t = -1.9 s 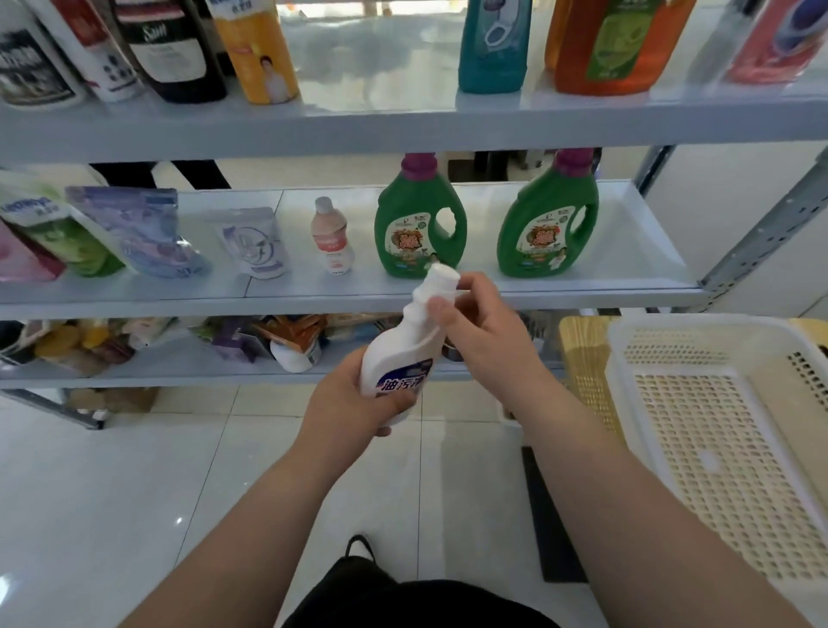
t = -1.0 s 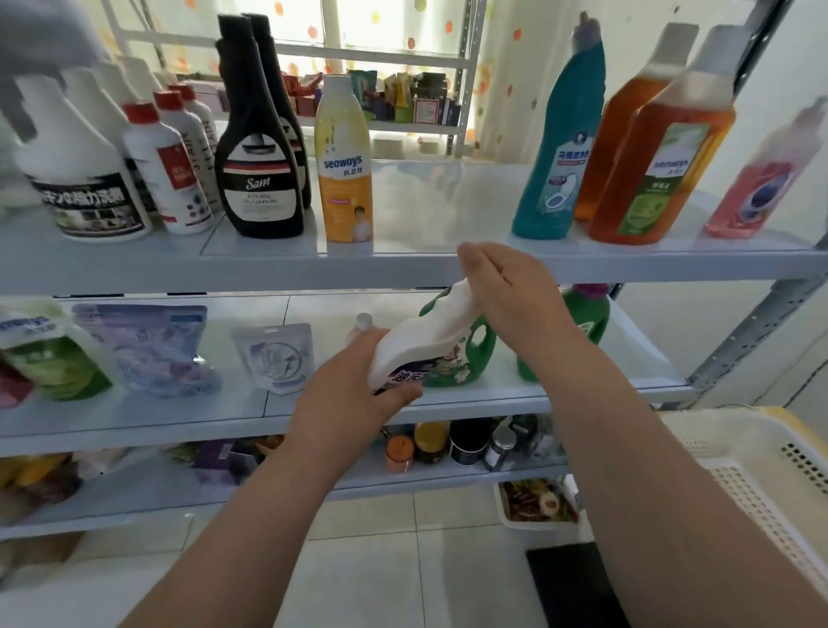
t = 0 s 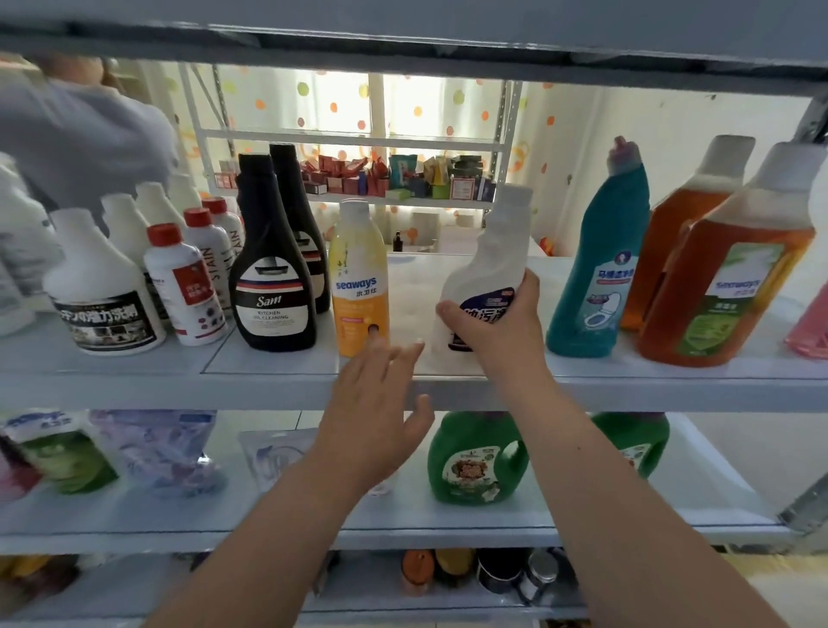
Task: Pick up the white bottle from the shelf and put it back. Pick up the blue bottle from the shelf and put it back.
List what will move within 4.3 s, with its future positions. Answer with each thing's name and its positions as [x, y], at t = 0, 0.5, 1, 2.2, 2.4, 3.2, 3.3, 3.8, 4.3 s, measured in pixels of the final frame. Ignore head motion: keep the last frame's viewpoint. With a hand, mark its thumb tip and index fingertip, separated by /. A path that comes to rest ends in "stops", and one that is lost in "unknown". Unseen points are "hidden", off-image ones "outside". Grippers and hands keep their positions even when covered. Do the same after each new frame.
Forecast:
white cleaner bottle with dark label: [489, 278] [463, 285] stops
teal toilet cleaner bottle: [602, 256] [602, 256] [602, 256] [591, 252] [577, 252] [599, 490] [588, 539] [578, 622] outside
left hand: [424, 396]/[418, 345] [413, 429]/[406, 368] [409, 442]/[405, 372] [597, 331]/[561, 302] [583, 330]/[550, 302] [589, 508]/[575, 499] [555, 527]/[564, 551] outside/[499, 589] outside/[567, 626]
right hand: [436, 304]/[505, 265] [422, 310]/[479, 274] [423, 320]/[478, 282] [591, 417]/[604, 374] [593, 424]/[605, 372] [595, 510]/[572, 485] [591, 527]/[556, 499] [559, 618]/[569, 541] [636, 528]/[598, 506]

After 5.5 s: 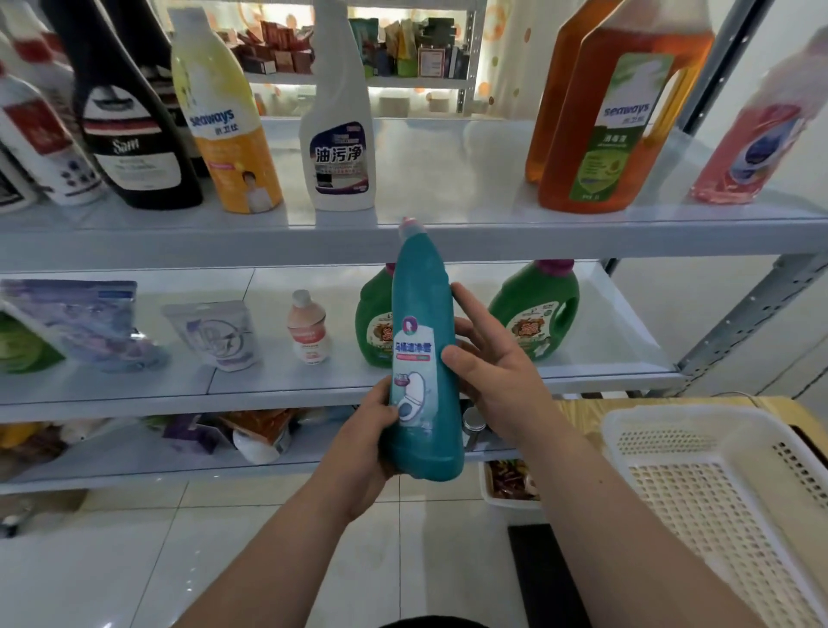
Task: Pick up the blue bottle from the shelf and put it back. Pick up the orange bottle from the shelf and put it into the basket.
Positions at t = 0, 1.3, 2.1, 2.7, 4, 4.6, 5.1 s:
teal toilet cleaner bottle: [422, 356] [467, 39] [445, 64] [449, 137] stops
orange bottle with green label: [621, 104] [621, 104] [621, 104] [621, 104] [618, 106] [605, 259] [452, 473]
white screw cap: outside outside outside outside outside [693, 75] [449, 369]
left hand: [402, 406]/[415, 374] [402, 245]/[396, 195] [397, 283]/[386, 223] [393, 288]/[387, 218] [606, 174]/[561, 139] [579, 329]/[554, 278] [467, 439]/[489, 462]
right hand: [436, 344]/[450, 287] [427, 124]/[490, 80] [404, 162]/[462, 121] [448, 212]/[472, 192] [641, 208]/[639, 213] [633, 287]/[625, 271] [512, 456]/[495, 449]

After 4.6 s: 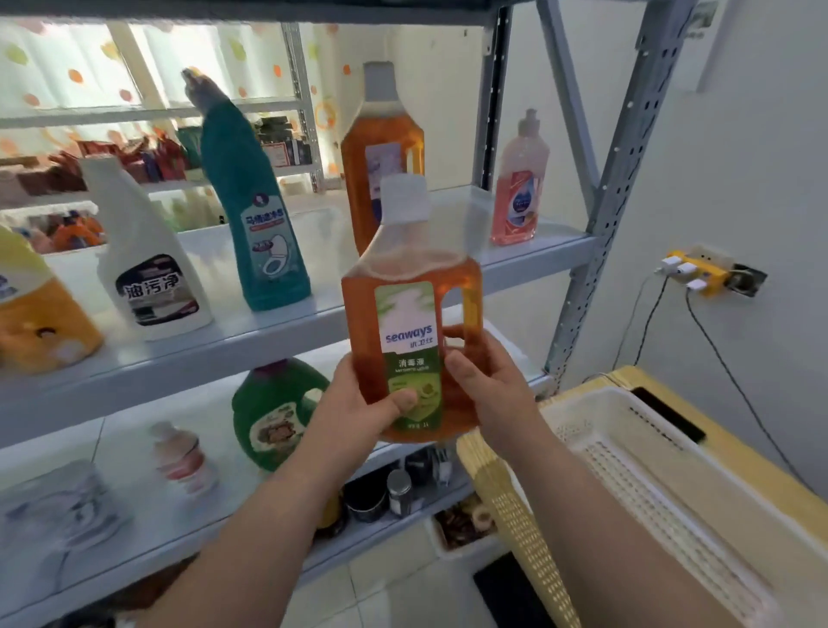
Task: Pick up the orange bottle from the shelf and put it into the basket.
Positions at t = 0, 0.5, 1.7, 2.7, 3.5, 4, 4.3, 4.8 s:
orange bottle with green label: [414, 330] [335, 587] [411, 560] [389, 574] outside [325, 626] [333, 617] outside
white screw cap: [404, 198] [294, 481] [408, 445] [426, 497] [311, 590] [350, 536] [361, 532] [362, 562]
left hand: [421, 391]/[390, 351] [346, 538]/[382, 548] [413, 553]/[446, 591] outside/[370, 586] outside/[313, 595] outside/[331, 588] outside/[333, 579] outside/[334, 585]
right hand: [443, 348]/[442, 329] [402, 531]/[392, 528] [413, 491]/[388, 496] [406, 467]/[433, 482] [346, 538]/[331, 523] [350, 518]/[371, 492] [357, 519]/[372, 487] [398, 546]/[369, 513]

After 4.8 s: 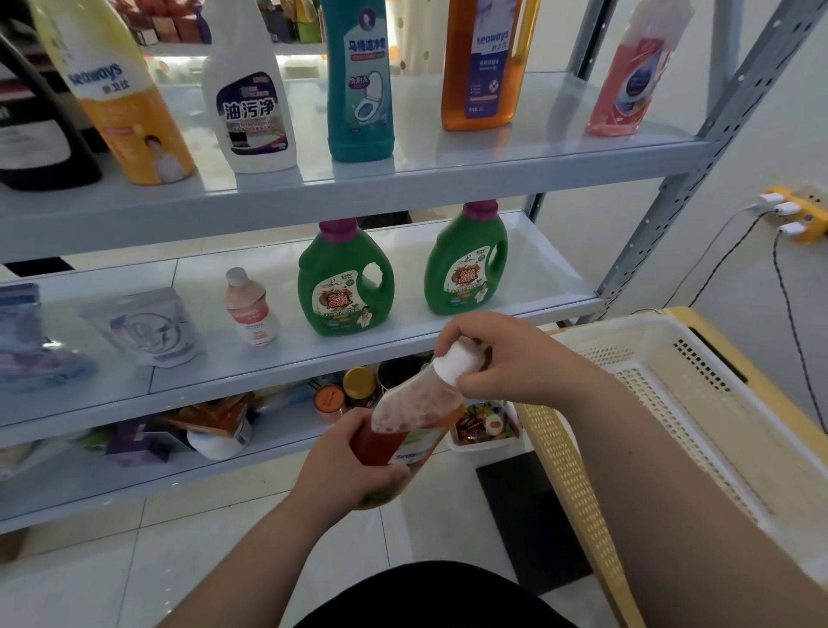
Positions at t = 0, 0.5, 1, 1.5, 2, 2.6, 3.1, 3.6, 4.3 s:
orange bottle with green label: [406, 427] [410, 439] [412, 444] [405, 447] [406, 444] [404, 441] [399, 442] [379, 441] [327, 455]
white screw cap: [459, 361] [470, 376] [471, 382] [493, 356] [472, 377] [458, 382] [456, 378] [434, 374] [388, 393]
left hand: [413, 473]/[392, 413] [414, 485]/[395, 427] [412, 493]/[395, 428] [404, 497]/[387, 429] [405, 494]/[389, 432] [404, 491]/[385, 433] [404, 488]/[384, 435] [381, 487]/[363, 428] [330, 501]/[321, 443]
right hand: [461, 385]/[439, 354] [456, 390]/[448, 367] [482, 409]/[452, 371] [497, 381]/[475, 340] [483, 401]/[453, 359] [450, 371]/[446, 358] [449, 372]/[440, 350] [425, 380]/[418, 348] [370, 387]/[381, 378]

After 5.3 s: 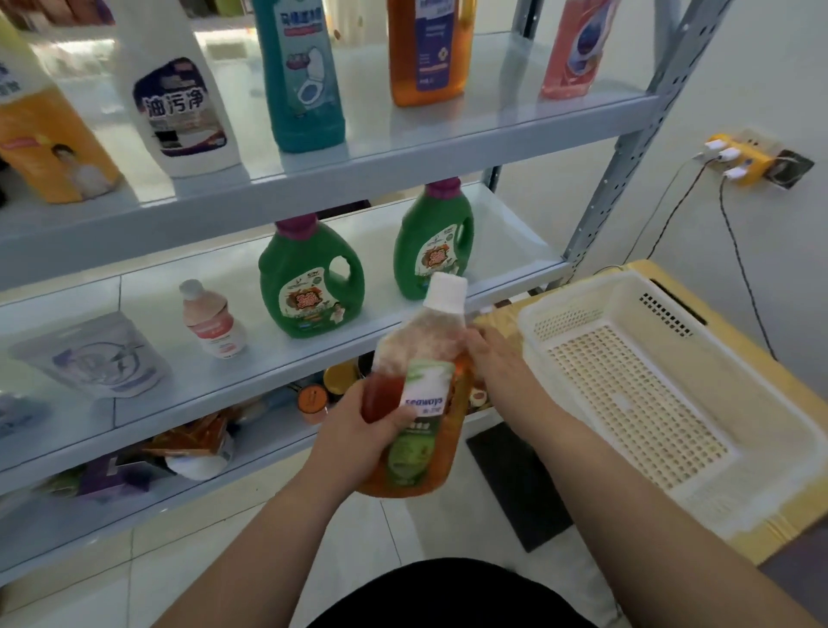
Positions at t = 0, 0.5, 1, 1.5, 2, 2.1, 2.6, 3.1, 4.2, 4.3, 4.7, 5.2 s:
orange bottle with green label: [418, 399] [584, 343] [673, 407] [661, 448] [659, 446] [669, 441] [693, 435] [687, 439] stops
orange bottle with purple label: [431, 43] [431, 43] [431, 43] [431, 43] [431, 43] [431, 43] [431, 43] [431, 43] outside outside [479, 5] [473, 228]
white screw cap: [446, 293] [585, 254] [707, 371] [711, 441] [696, 432] [700, 427] [721, 419] stops
left hand: [420, 403]/[395, 383] [566, 301]/[559, 312] [664, 387]/[659, 384] [659, 425]/[657, 427] [653, 426]/[652, 410] [650, 436]/[661, 420] [627, 430]/[609, 420] [503, 264]/[497, 249] [453, 44]/[407, 29] [454, 43]/[406, 27] [492, 63]/[441, 34] [498, 237]/[433, 224]
right hand: [463, 325]/[450, 332] [620, 330]/[616, 312] [687, 403]/[735, 408] [677, 439]/[690, 453] [670, 452]/[689, 457] [660, 459]/[688, 446] [646, 435]/[653, 442] [528, 265]/[525, 256] [476, 96]/[479, 108] [478, 93]/[481, 108] [523, 58]/[505, 69] [498, 277]/[509, 246]

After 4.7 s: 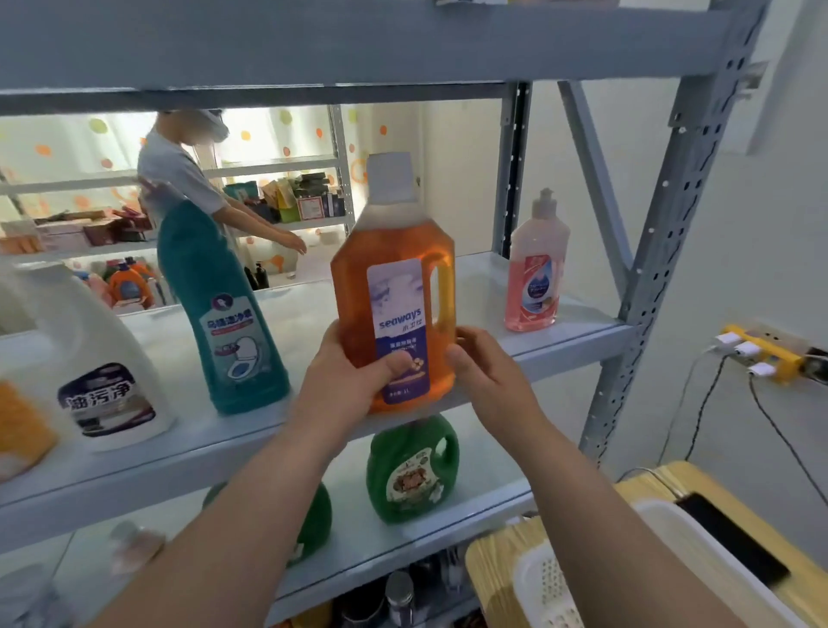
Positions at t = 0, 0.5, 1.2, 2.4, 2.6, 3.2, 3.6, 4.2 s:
orange bottle with purple label: [396, 300] [356, 574] outside outside outside outside outside outside
left hand: [413, 346]/[370, 314] [398, 579]/[360, 503] outside outside outside outside outside outside
right hand: [446, 340]/[442, 332] outside/[422, 578] outside outside outside outside outside outside

